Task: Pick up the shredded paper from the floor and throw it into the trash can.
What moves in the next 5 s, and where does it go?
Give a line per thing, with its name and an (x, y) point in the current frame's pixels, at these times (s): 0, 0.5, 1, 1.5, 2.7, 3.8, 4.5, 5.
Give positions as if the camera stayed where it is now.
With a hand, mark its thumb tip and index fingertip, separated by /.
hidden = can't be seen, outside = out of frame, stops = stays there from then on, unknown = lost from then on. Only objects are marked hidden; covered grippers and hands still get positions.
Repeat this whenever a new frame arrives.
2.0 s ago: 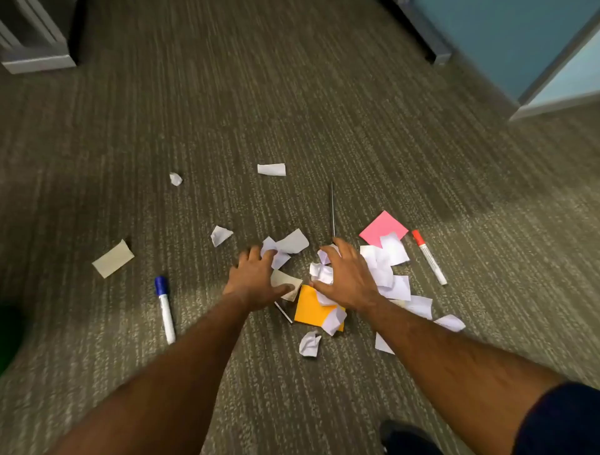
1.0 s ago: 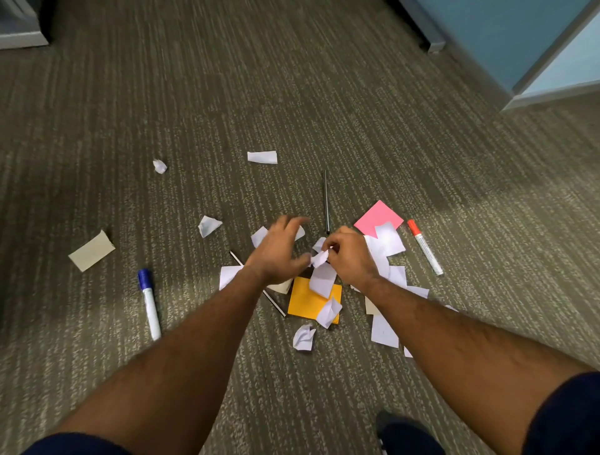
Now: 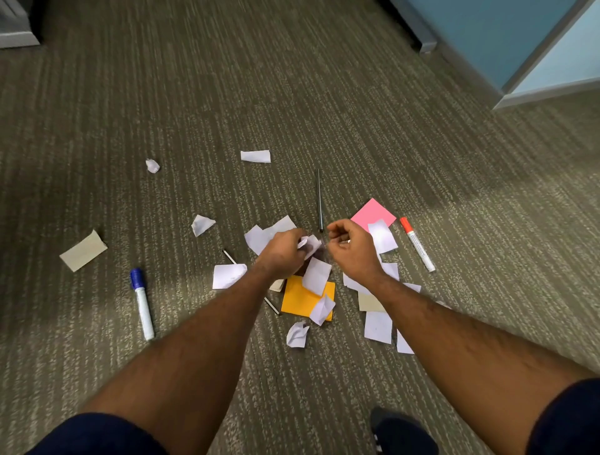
small bunch of white paper scraps: (309, 245) (259, 227) (237, 226) (268, 234) (206, 207) outside hidden hidden
left hand: (306, 244)/(303, 244) (283, 225)/(264, 234) (246, 230)/(248, 228) (276, 251)/(243, 220) (203, 199)/(198, 186) unknown
right hand: (333, 243)/(329, 231) (303, 280)/(317, 245) (311, 240)/(314, 240) (273, 243)/(291, 213) (208, 187)/(200, 188) outside (77, 229)/(78, 230) (187, 239)/(187, 238)

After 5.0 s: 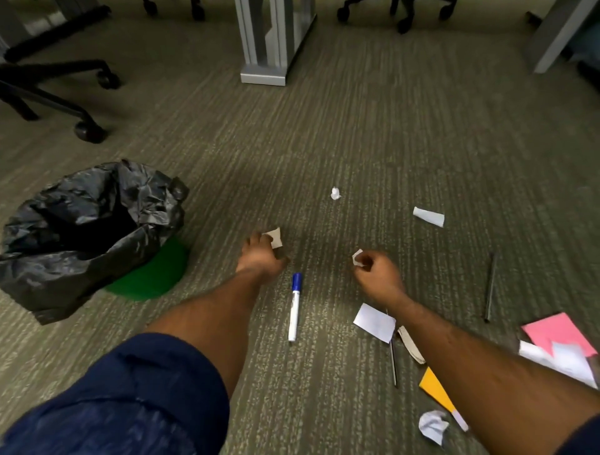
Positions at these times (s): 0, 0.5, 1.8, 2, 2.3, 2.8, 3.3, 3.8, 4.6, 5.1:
beige paper scrap: (274, 237) hidden hidden hidden hidden (360, 261) hidden hidden hidden hidden
crumpled white paper scrap: (358, 258) (360, 256) (428, 305) (441, 313) (431, 304) (412, 288) hidden hidden hidden hidden
flat white paper scrap: (375, 323) (375, 323) (380, 324) (377, 324) (379, 319) (372, 260) (356, 241) hidden hidden hidden
curled beige paper scrap: (411, 345) (411, 345) (411, 345) (411, 345) (412, 337) (401, 277) (356, 227) (232, 196) hidden hidden
left hand: (289, 256)/(269, 237) (297, 252)/(281, 227) (382, 336)/(386, 301) (374, 332)/(377, 301) (386, 327)/(372, 316) (381, 280)/(392, 261) (371, 204)/(375, 212) (231, 187)/(242, 187) (82, 140)/(122, 169) (358, 179)/(356, 192)
right hand: (355, 269)/(354, 267) (357, 287)/(349, 260) (430, 296)/(427, 295) (415, 301)/(433, 316) (400, 349)/(423, 333) (404, 276)/(412, 269) (365, 209)/(360, 209) (236, 182)/(229, 181) (172, 153)/(174, 183) (402, 206)/(396, 230)

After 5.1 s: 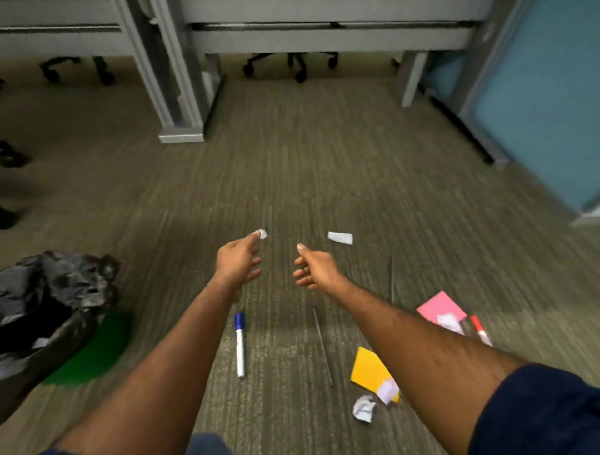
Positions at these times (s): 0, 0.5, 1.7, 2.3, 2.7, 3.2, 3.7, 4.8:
large bunch of white paper scraps: (449, 324) (449, 324) (435, 329) (427, 313) (397, 300) (384, 305) (376, 302) (354, 300)
few overlapping white paper scraps: (445, 368) (445, 368) (445, 368) (445, 368) (445, 368) (429, 363) (431, 363) (418, 345)
left hand: (260, 232)/(262, 241) (385, 295)/(383, 303) (432, 344)/(423, 319) (448, 319)/(440, 302) (413, 303)/(410, 293) (399, 310)/(395, 301) (391, 308)/(387, 298) (367, 303)/(363, 295)
right hand: (298, 244)/(297, 264) (404, 313)/(406, 329) (444, 345)/(447, 332) (431, 339)/(427, 328) (437, 334)/(441, 311) (411, 376)/(419, 341) (427, 370)/(430, 345) (412, 343)/(422, 337)

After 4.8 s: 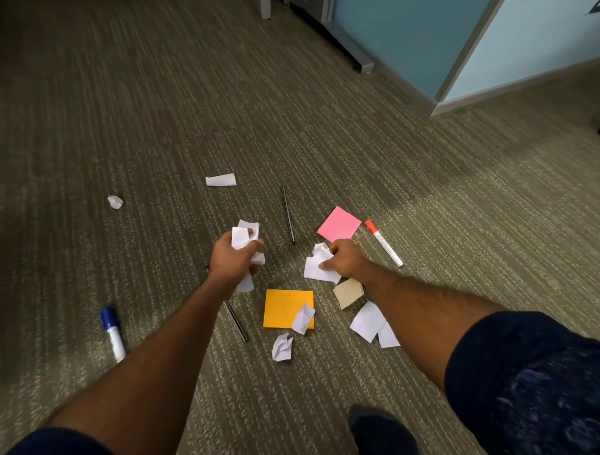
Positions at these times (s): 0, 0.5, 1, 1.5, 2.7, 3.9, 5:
large bunch of white paper scraps: (246, 243) (250, 238) (230, 228) (197, 222) outside outside hidden
few overlapping white paper scraps: (321, 265) (326, 222) (285, 182) (212, 209) outside hidden hidden
left hand: (261, 241)/(255, 235) (265, 236)/(260, 229) (241, 213)/(236, 209) (187, 210)/(197, 210) outside outside (264, 265)/(260, 256)
right hand: (320, 266)/(329, 257) (333, 221)/(335, 216) (282, 192)/(279, 192) (223, 210)/(213, 208) outside outside (285, 251)/(280, 253)

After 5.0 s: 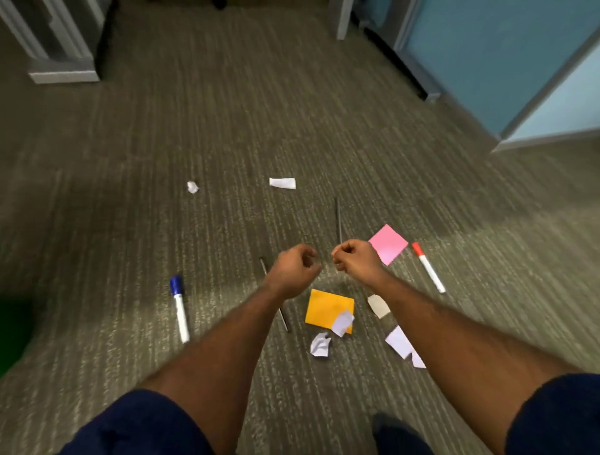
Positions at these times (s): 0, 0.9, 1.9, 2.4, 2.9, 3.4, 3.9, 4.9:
crumpled white paper wad: (321, 345) (333, 310) (382, 280) (380, 282) (378, 284) (376, 286) (361, 265) (217, 219)
creased white paper scrap: (342, 323) (356, 309) hidden hidden hidden hidden hidden hidden
beige paper scrap: (379, 305) (379, 305) (379, 305) (390, 304) (375, 297) (372, 293) (356, 291) (243, 228)
pair of white paper scraps: (403, 345) (403, 345) (403, 345) (439, 333) (462, 314) (457, 345) (440, 317) (245, 223)
left hand: (319, 266)/(316, 258) (339, 319)/(334, 297) (376, 281)/(387, 278) (394, 315)/(391, 293) (381, 305)/(380, 283) (381, 298)/(378, 275) (373, 272)/(371, 261) (232, 219)/(221, 209)
right hand: (338, 257)/(334, 259) (348, 315)/(353, 313) (417, 310)/(432, 296) (400, 344)/(417, 315) (430, 315)/(428, 311) (418, 356)/(442, 332) (408, 304)/(422, 311) (238, 209)/(236, 204)

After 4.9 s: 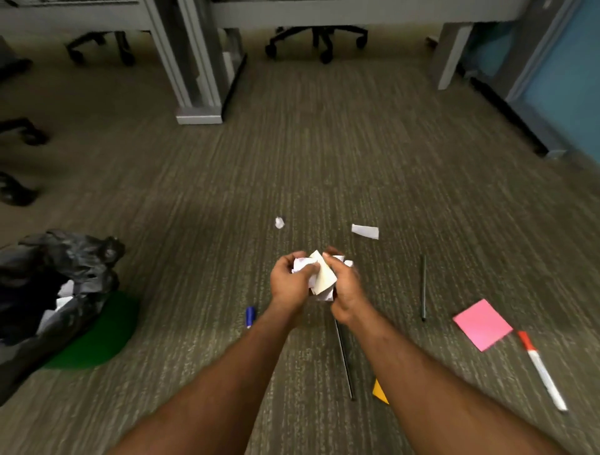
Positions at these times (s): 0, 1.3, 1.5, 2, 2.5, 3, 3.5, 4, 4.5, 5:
beige paper scrap: (322, 274) hidden hidden (22, 339) (22, 339) (22, 339) (22, 339) (22, 339) hidden hidden
white rectangular paper scrap: hidden (88, 237) (88, 237) (88, 237) (88, 237) (110, 247) (115, 254) (89, 180) (25, 273) hidden
left hand: (315, 267)/(307, 256) outside outside (6, 210)/(14, 209) (62, 209)/(58, 218) (103, 253)/(106, 235) (109, 256)/(117, 238) (93, 183)/(99, 178) (32, 275)/(38, 269) (52, 249)/(61, 229)
right hand: (322, 258)/(321, 252) outside/(18, 226) outside/(23, 229) (76, 211)/(70, 207) (137, 200)/(127, 198) (198, 244)/(189, 240) (221, 253)/(214, 250) (209, 257)/(199, 250) (223, 275)/(217, 274) (219, 287)/(209, 279)

